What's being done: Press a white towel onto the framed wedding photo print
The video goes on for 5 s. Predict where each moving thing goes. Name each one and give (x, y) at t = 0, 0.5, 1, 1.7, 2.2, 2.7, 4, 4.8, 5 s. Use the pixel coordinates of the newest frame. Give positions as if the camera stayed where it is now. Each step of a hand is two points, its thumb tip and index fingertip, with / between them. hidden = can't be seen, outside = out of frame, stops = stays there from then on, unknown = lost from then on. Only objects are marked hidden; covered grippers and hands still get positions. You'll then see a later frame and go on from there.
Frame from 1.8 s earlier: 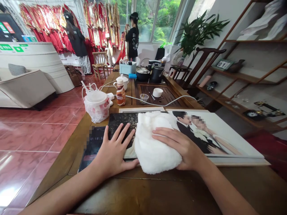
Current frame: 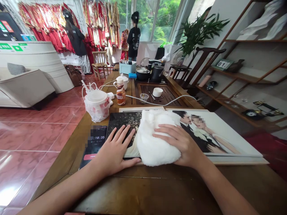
white fluffy towel: (159, 137) (156, 144) (155, 145) (156, 143) (156, 145) (159, 138) (162, 134) (159, 139) (157, 143)
right hand: (161, 156)/(153, 138) (161, 160)/(150, 142) (161, 161)/(151, 143) (162, 159)/(152, 141) (162, 161)/(152, 143) (163, 154)/(155, 138) (164, 150)/(157, 135) (163, 155)/(155, 138) (163, 161)/(153, 142)

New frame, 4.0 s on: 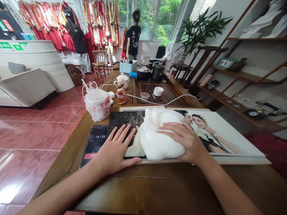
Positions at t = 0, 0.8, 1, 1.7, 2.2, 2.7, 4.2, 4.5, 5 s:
white fluffy towel: (163, 134) (160, 138) (158, 142) (164, 133) (159, 142) (158, 144) (162, 138) (164, 135) (161, 138)
right hand: (165, 149)/(158, 135) (163, 155)/(156, 138) (164, 160)/(154, 141) (167, 151)/(160, 135) (165, 157)/(157, 141) (165, 158)/(157, 143) (165, 155)/(158, 139) (165, 156)/(160, 137) (164, 155)/(158, 139)

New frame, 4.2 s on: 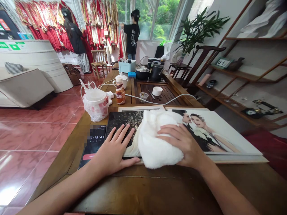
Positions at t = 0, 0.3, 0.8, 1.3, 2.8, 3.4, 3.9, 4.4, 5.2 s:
white fluffy towel: (161, 138) (163, 135) (160, 138) (155, 145) (158, 141) (159, 141) (162, 135) (159, 139) (157, 142)

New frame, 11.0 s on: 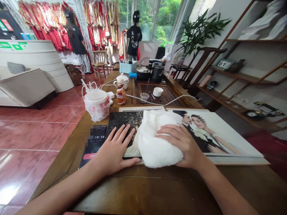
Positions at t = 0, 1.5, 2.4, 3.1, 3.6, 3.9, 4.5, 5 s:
white fluffy towel: (160, 138) (160, 139) (162, 135) (158, 142) (161, 137) (157, 145) (162, 135) (160, 139)

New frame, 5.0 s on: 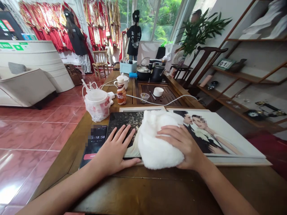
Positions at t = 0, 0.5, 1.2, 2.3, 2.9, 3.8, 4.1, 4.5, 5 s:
left hand: (141, 161)/(136, 131) (141, 161)/(136, 131) (141, 161)/(136, 131) (142, 162)/(137, 130) (136, 149)/(136, 129) stops

